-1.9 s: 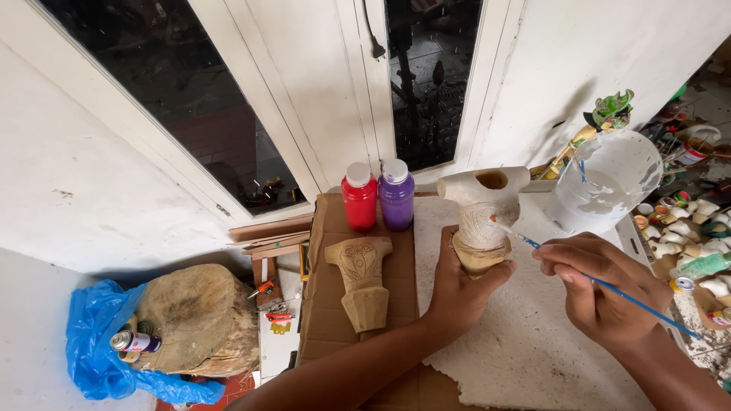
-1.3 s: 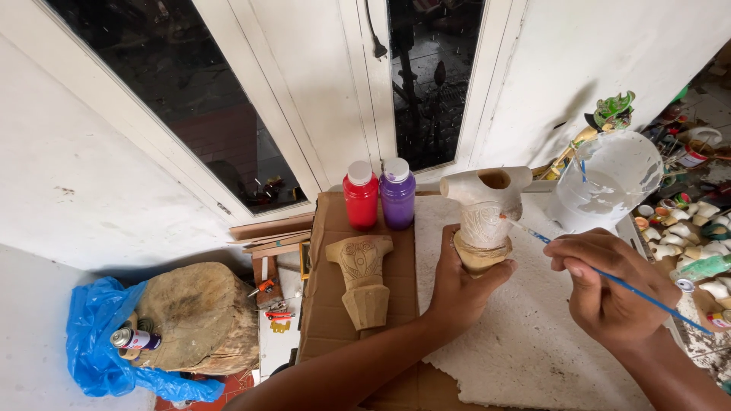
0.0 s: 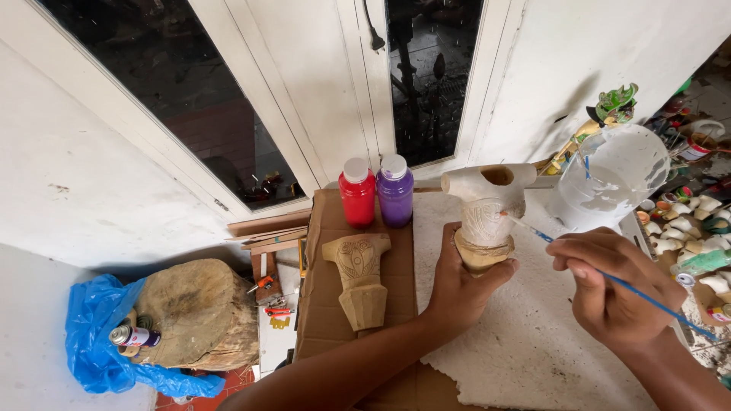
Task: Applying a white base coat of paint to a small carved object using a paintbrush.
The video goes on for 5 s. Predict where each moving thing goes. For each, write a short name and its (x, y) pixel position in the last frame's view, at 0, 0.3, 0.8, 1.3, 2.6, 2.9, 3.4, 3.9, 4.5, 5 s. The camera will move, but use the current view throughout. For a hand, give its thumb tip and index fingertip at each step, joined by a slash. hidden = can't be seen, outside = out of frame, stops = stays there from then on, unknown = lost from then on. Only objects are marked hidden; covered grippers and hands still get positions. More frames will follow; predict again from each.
white-painted carved wooden torso figure: (488, 215) (490, 215) (489, 205) (490, 206) (483, 204) (479, 207) (475, 206) stops
thin blue paintbrush: (608, 276) (600, 286) (707, 140) (676, 141) (700, 161) (692, 209) (578, 264) (586, 252) (573, 259) (555, 279)
left hand: (510, 268)/(486, 232) (511, 268)/(488, 233) (511, 260)/(489, 224) (511, 261)/(488, 223) (506, 258)/(485, 227) (506, 258)/(488, 232) (500, 253)/(483, 233) (497, 249)/(481, 230) (498, 256)/(479, 232) (492, 256)/(477, 227)
right hand: (568, 259)/(561, 247) (561, 271)/(555, 258) (723, 125)/(718, 134) (640, 150)/(649, 161) (694, 151)/(690, 164) (687, 203)/(685, 190) (544, 252)/(549, 242) (551, 243)/(556, 240) (545, 246)/(548, 239) (525, 266)/(528, 254)

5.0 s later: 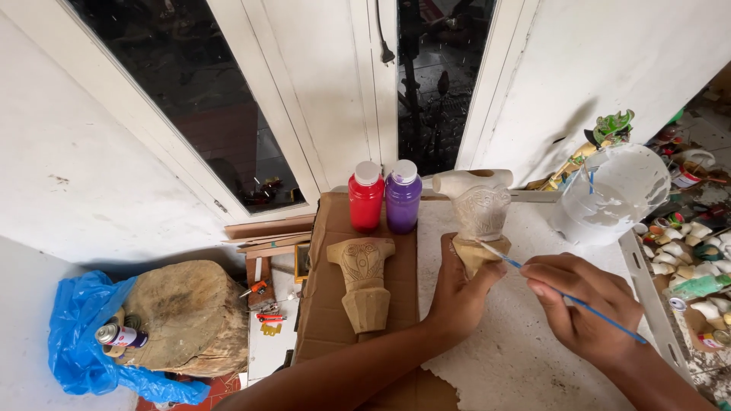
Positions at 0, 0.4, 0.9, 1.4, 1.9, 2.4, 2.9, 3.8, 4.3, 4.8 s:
thin blue paintbrush: (560, 292) (569, 281) (575, 285) (581, 288) (580, 296) (593, 288) (585, 286) (591, 289) (581, 283) (602, 290)
left hand: (498, 268)/(484, 240) (503, 268)/(478, 244) (506, 270)/(491, 238) (510, 273)/(488, 242) stops
right hand: (530, 279)/(534, 267) (544, 266)/(547, 259) (543, 270)/(547, 262) (547, 273)/(551, 265) (546, 277)/(547, 266) (557, 269)/(560, 259) (557, 270)/(555, 257) (563, 270)/(555, 256) (557, 271)/(553, 255) (572, 265)/(565, 257)

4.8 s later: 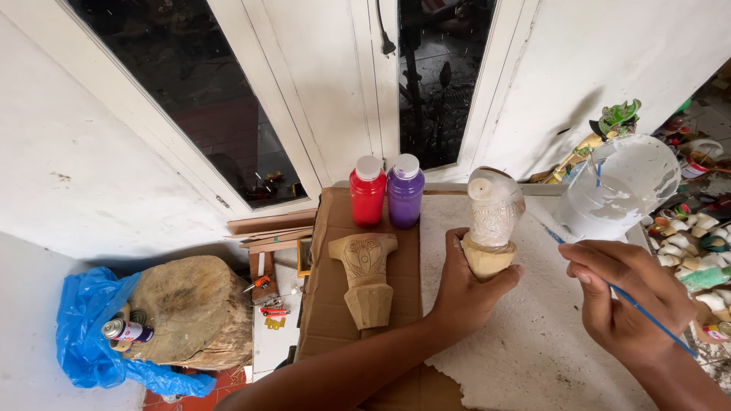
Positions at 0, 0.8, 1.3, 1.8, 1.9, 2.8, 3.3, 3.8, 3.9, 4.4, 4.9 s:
thin blue paintbrush: (610, 284) (617, 285) (627, 287) (629, 285) (632, 281) (622, 288) (629, 284) (639, 295) (639, 294) (634, 297) (641, 288)
left hand: (515, 273)/(487, 235) (516, 273)/(487, 236) (515, 275)/(488, 234) (515, 278)/(489, 233) (514, 279)/(491, 234) (513, 278)/(493, 236) (511, 287)/(508, 250) (502, 289)/(491, 245) (502, 289)/(493, 248) (499, 280)/(495, 247) (489, 286)/(502, 248)
right hand: (578, 259)/(572, 250) (581, 260)/(579, 253) (589, 259)/(583, 257) (605, 262)/(596, 261) (604, 259)/(596, 260) (585, 264)/(584, 255) (602, 259)/(594, 249) (607, 272)/(595, 263) (600, 269)/(591, 260) (599, 272)/(590, 269) (604, 261)/(598, 260)

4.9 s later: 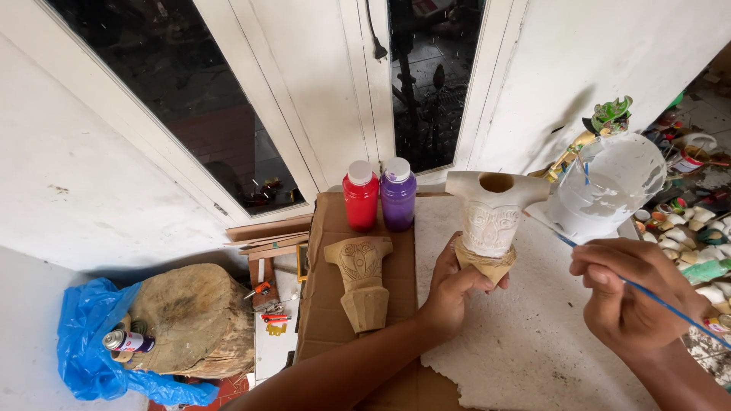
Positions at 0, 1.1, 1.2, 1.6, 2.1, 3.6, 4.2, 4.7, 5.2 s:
white-painted carved wooden torso figure: (491, 223) (480, 221) (478, 221) (484, 224) (486, 225) (484, 227) (483, 225) (515, 231) (542, 262)
thin blue paintbrush: (628, 282) (622, 281) (607, 293) (611, 293) (603, 297) (588, 290) (624, 305) (652, 298) (670, 322)
left hand: (482, 284)/(495, 245) (482, 279)/(492, 238) (483, 279)/(491, 240) (478, 281)/(495, 245) (471, 277)/(503, 248) (475, 276)/(502, 249) (493, 276)/(494, 236) (507, 263)/(483, 221) (499, 254)/(476, 214)
right hand: (592, 257)/(586, 255) (576, 263)/(575, 268) (560, 273)/(562, 269) (566, 270)/(565, 263) (561, 280)/(556, 267) (551, 279)/(548, 263) (588, 281)/(582, 271) (633, 281)/(619, 270) (639, 297)/(618, 289)

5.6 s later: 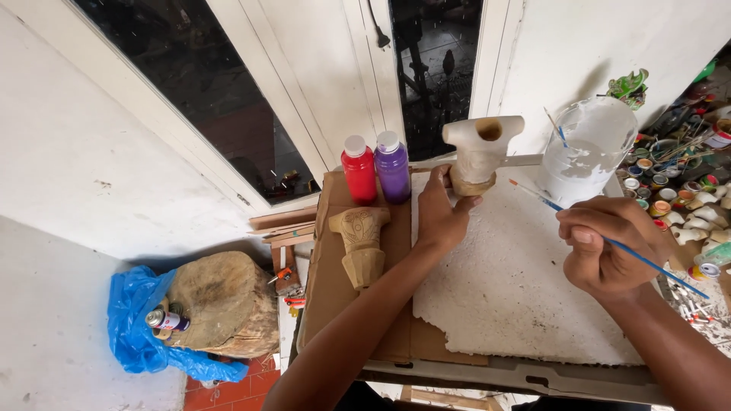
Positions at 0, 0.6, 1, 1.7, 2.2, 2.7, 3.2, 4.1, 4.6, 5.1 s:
white-painted carved wooden torso figure: (479, 156) (472, 155) (473, 158) (474, 159) (481, 135) stops
tan carved wooden torso figure: (361, 245) (361, 245) (361, 245) (361, 245) (361, 245) (361, 245) (361, 245) (481, 204) (501, 193) (498, 200)
thin blue paintbrush: (607, 240) (601, 233) (601, 234) (603, 234) (560, 225) (543, 206) (561, 230) (553, 221) (723, 101) (637, 97)
left hand: (476, 200)/(456, 168) (473, 200)/(449, 161) (483, 202)/(450, 162) (480, 203)/(445, 161) (482, 221)/(442, 170) (503, 256)/(469, 197) (498, 245)/(449, 183) (490, 239)/(460, 200) (517, 257)/(499, 198) (518, 254)/(492, 191)
right hand: (582, 217)/(568, 215) (575, 212)/(564, 211) (573, 213)/(563, 212) (576, 212)/(565, 210) (535, 213)/(531, 201) (533, 213)/(528, 189) (558, 243)/(548, 214) (552, 226)/(539, 199) (724, 97)/(717, 88) (616, 102)/(631, 105)

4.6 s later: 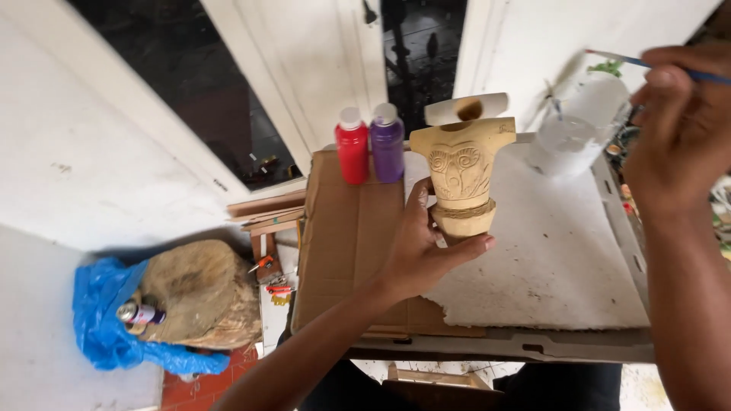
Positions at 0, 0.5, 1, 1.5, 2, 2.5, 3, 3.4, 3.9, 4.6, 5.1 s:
tan carved wooden torso figure: (461, 177) (462, 180) (455, 185) (442, 181) (442, 184) (420, 177) (407, 177) (406, 180) (385, 183) (395, 174) (398, 165)
thin blue paintbrush: (668, 70) (585, 70) (576, 93) (574, 98) (581, 98) (632, 81) (620, 102) (616, 107) (610, 107) (557, 181) (559, 181)
left hand: (484, 247)/(460, 186) (484, 242)/(453, 178) (487, 250)/(452, 180) (480, 244)/(441, 177) (477, 247)/(442, 178) (468, 240)/(442, 179) (464, 241)/(444, 179) (465, 242)/(444, 181) (460, 237)/(441, 181) (456, 231)/(435, 186) (456, 228)/(435, 181)
right hand: (669, 65)/(662, 57) (565, 77)/(580, 78) (558, 95)/(577, 103) (558, 101)/(580, 103) (568, 97)/(584, 99) (609, 69)/(622, 108) (596, 95)/(607, 111) (590, 96)/(602, 129) (595, 95)/(601, 114) (565, 175)/(558, 172) (560, 173)/(556, 176)

